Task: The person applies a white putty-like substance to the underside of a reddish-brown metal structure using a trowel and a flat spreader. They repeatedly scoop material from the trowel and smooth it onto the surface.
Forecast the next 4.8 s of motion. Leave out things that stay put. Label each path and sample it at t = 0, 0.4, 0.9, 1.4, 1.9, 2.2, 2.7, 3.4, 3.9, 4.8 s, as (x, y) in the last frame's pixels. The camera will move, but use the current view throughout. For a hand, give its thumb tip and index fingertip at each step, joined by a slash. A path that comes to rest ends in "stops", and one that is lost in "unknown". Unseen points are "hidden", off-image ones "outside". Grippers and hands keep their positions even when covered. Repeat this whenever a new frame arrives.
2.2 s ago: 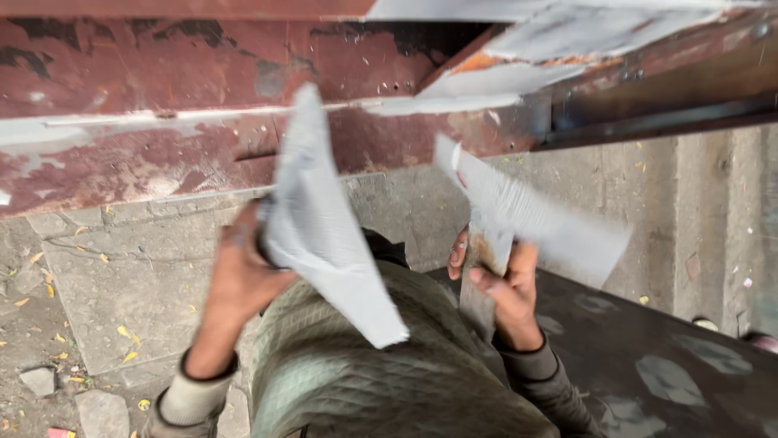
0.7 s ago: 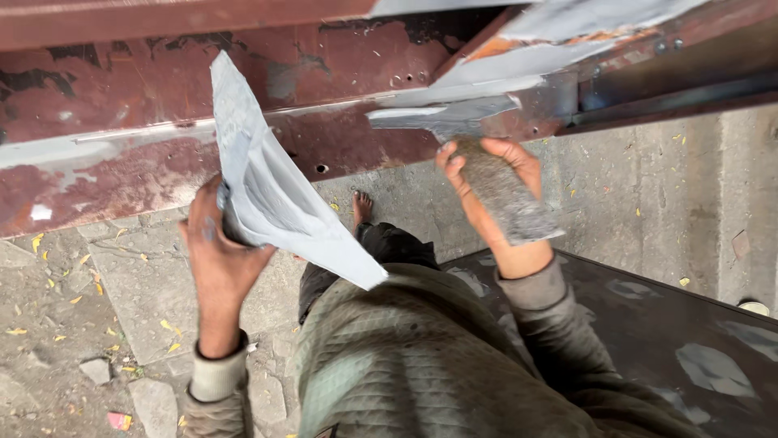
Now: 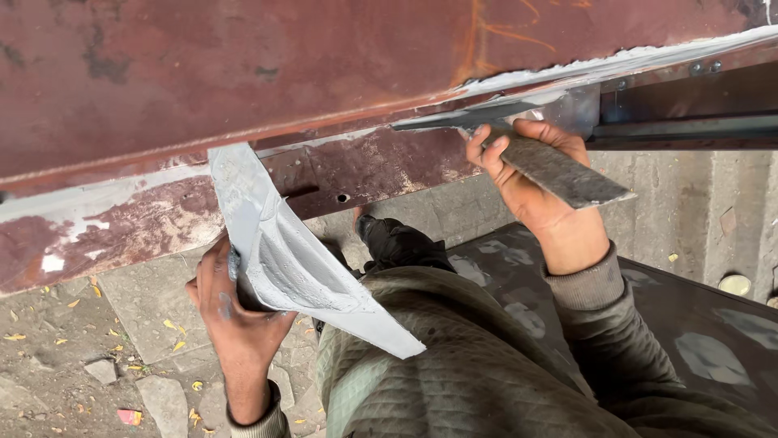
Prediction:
wide triangular trowel loaded with putty: (286, 268) (325, 239) (438, 246) (371, 187) (351, 207) (348, 225) (305, 214) (399, 196) (316, 173) (388, 134)
flat T-shaped metal spreader: (517, 144) (539, 201) (561, 188) (614, 187) (612, 137) (630, 138) (681, 139) (588, 156) (555, 129) (539, 245)
left hand: (311, 292)/(239, 241) (335, 278)/(286, 215) (432, 281)/(424, 211) (380, 222)/(359, 160) (387, 233)/(330, 178) (383, 241)/(335, 198) (348, 239)/(307, 206) (404, 226)/(394, 150) (339, 201)/(306, 156) (401, 153)/(342, 109)
right hand: (520, 120)/(510, 123) (542, 251)/(538, 188) (566, 236)/(555, 184) (643, 206)/(616, 171) (633, 144)/(624, 144) (652, 139)/(646, 142) (720, 177)/(687, 152) (574, 192)/(590, 135) (573, 134)/(567, 117) (555, 270)/(547, 241)

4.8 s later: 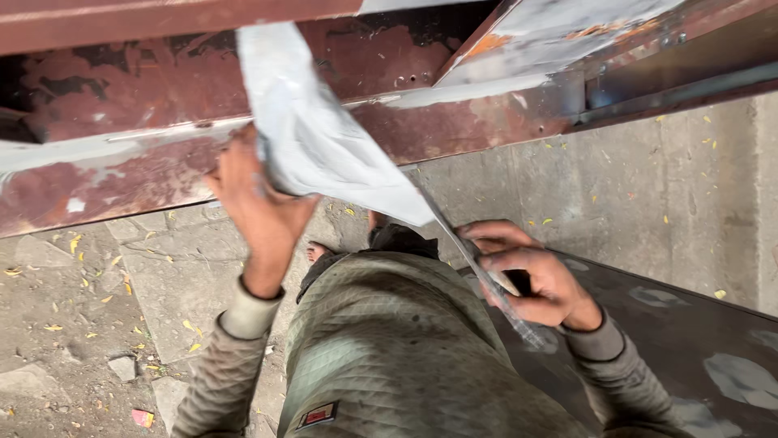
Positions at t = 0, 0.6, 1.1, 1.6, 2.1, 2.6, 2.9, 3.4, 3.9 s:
wide triangular trowel loaded with putty: (314, 148) (310, 166) (312, 182) (304, 171) (366, 231) (274, 185) (283, 186) (288, 204) (333, 161)
flat T-shaped metal spreader: (474, 262) (452, 165) (450, 154) (530, 156) (491, 178) (467, 179) (452, 153) (500, 145) (485, 186)
left hand: (334, 167)/(258, 127) (310, 203)/(267, 156) (308, 224)/(265, 168) (306, 213)/(260, 168) (374, 260)/(365, 199) (281, 220)/(245, 170) (299, 227)/(248, 175) (304, 230)/(249, 184) (352, 195)/(309, 142)
right hand: (495, 290)/(478, 257) (472, 169)/(456, 161) (470, 152)/(458, 151) (533, 213)/(504, 175) (487, 207)/(477, 156) (478, 200)/(473, 154) (470, 153)/(449, 152) (526, 170)/(502, 163) (497, 218)/(483, 187)

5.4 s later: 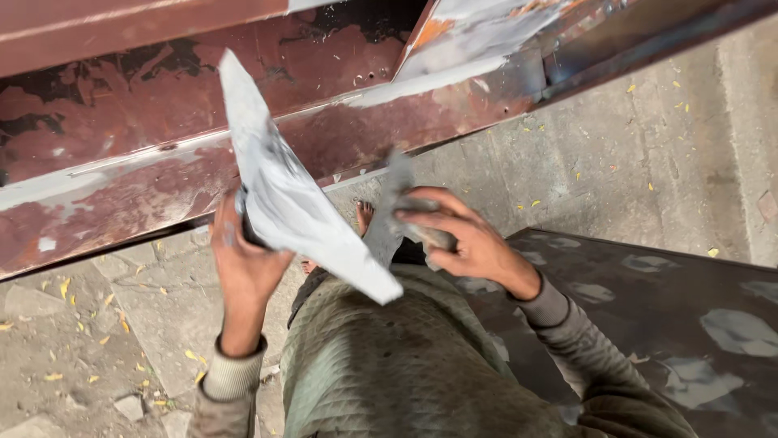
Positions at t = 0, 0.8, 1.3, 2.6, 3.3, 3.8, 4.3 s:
wide triangular trowel loaded with putty: (282, 197) (244, 364) (140, 316) (174, 369) (171, 364) (144, 351) (62, 348)
flat T-shaped metal spreader: (404, 221) (319, 246) (264, 306) (240, 303) (175, 277) (202, 285) (45, 293)
left hand: (300, 226)/(250, 181) (202, 329)/(185, 309) (70, 339)/(29, 327) (198, 396)/(143, 381) (204, 388)/(152, 364) (169, 380)/(88, 368) (89, 388)/(42, 354)
right hand: (427, 251)/(404, 224) (314, 253)/(285, 226) (293, 308)/(255, 305) (279, 318)/(222, 296) (229, 295)/(163, 289) (246, 280)/(179, 302) (120, 336)/(28, 294)

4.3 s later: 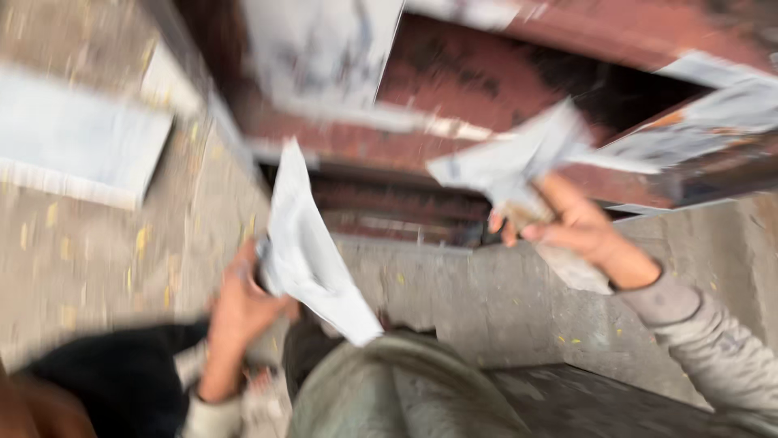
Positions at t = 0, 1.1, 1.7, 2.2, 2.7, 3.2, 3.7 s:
wide triangular trowel loaded with putty: (304, 253) (368, 229) (368, 228) (390, 231) (358, 221) (321, 211) (317, 235)
flat T-shaped metal spreader: (523, 189) outside (508, 75) (499, 186) (421, 230) (498, 155) outside
left hand: (299, 295)/(280, 250) (347, 260)/(343, 212) (358, 253)/(351, 207) (372, 251)/(363, 195) (323, 243)/(333, 183) (296, 235)/(304, 184) (299, 258)/(305, 208)
right hand: (526, 234)/(500, 186) outside (567, 129)/(494, 81) (509, 232)/(481, 181) (458, 260)/(405, 244) (497, 208)/(481, 138) outside

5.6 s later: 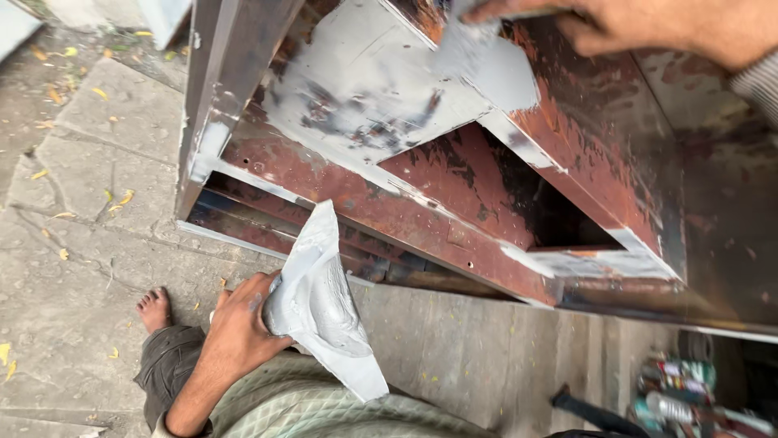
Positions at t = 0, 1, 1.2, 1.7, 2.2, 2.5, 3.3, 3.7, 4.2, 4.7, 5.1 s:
wide triangular trowel loaded with putty: (319, 302) (398, 288) (357, 271) (330, 290) (381, 271) (372, 313) (266, 320) (220, 120) (140, 247) (235, 266) (192, 248)
flat T-shaped metal spreader: (474, 24) (473, 263) (555, 223) (575, 133) (430, 335) (473, 285) (317, 263) (160, 320) (256, 288) (383, 285) (403, 157)
left hand: (297, 338)/(282, 268) (369, 305)/(380, 241) (329, 302)/(326, 228) (299, 324)/(299, 254) (355, 302)/(351, 240) (348, 337)/(365, 287) (244, 260)/(254, 244) (172, 172)/(171, 163) (86, 282)/(119, 230) (191, 295)/(211, 223) (156, 282)/(165, 217)
right hand: (567, 32)/(488, 18) (474, 310)/(461, 260) (568, 265)/(546, 216) (610, 160)/(548, 119) (426, 324)/(441, 298) (461, 305)/(470, 275) (315, 282)/(312, 244) (175, 350)/(145, 307) (218, 332)/(260, 271) (372, 314)/(376, 272) (373, 160)/(417, 144)

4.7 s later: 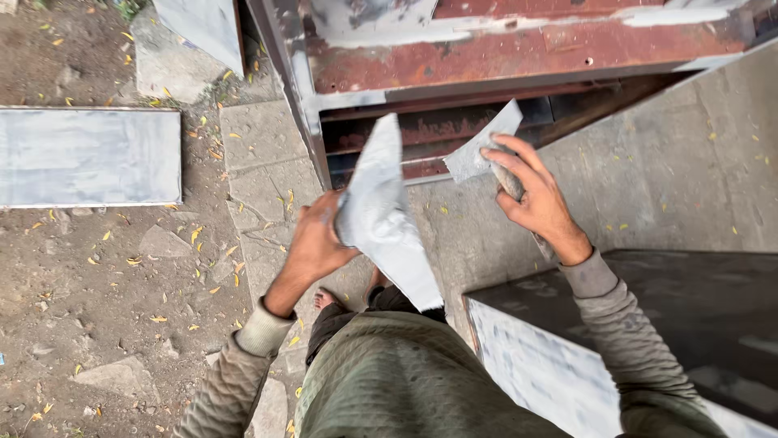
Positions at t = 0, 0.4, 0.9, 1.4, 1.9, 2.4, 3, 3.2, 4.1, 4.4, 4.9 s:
wide triangular trowel loaded with putty: (382, 217) (350, 224) (268, 235) (269, 225) (279, 207) (327, 167) (305, 210) (291, 209) (261, 232) (270, 225) (286, 231)
flat T-shaped metal spreader: (498, 161) (445, 41) outside outside outside (384, 162) (430, 90) outside (341, 9) outside outside
left hand: (368, 250)/(349, 197) (344, 255)/(322, 213) (272, 268)/(254, 230) (265, 254)/(257, 216) (280, 242)/(269, 198) (295, 193)/(292, 135) (287, 231)/(284, 181) (278, 239)/(273, 187) (255, 253)/(251, 210) (264, 255)/(260, 212) (280, 250)/(279, 206)
right hand: (506, 191)/(485, 153) (424, 65)/(449, 19) outside outside outside (418, 184)/(369, 174) (421, 122)/(427, 64) (372, 28)/outside (339, 50)/outside (339, 4)/outside outside

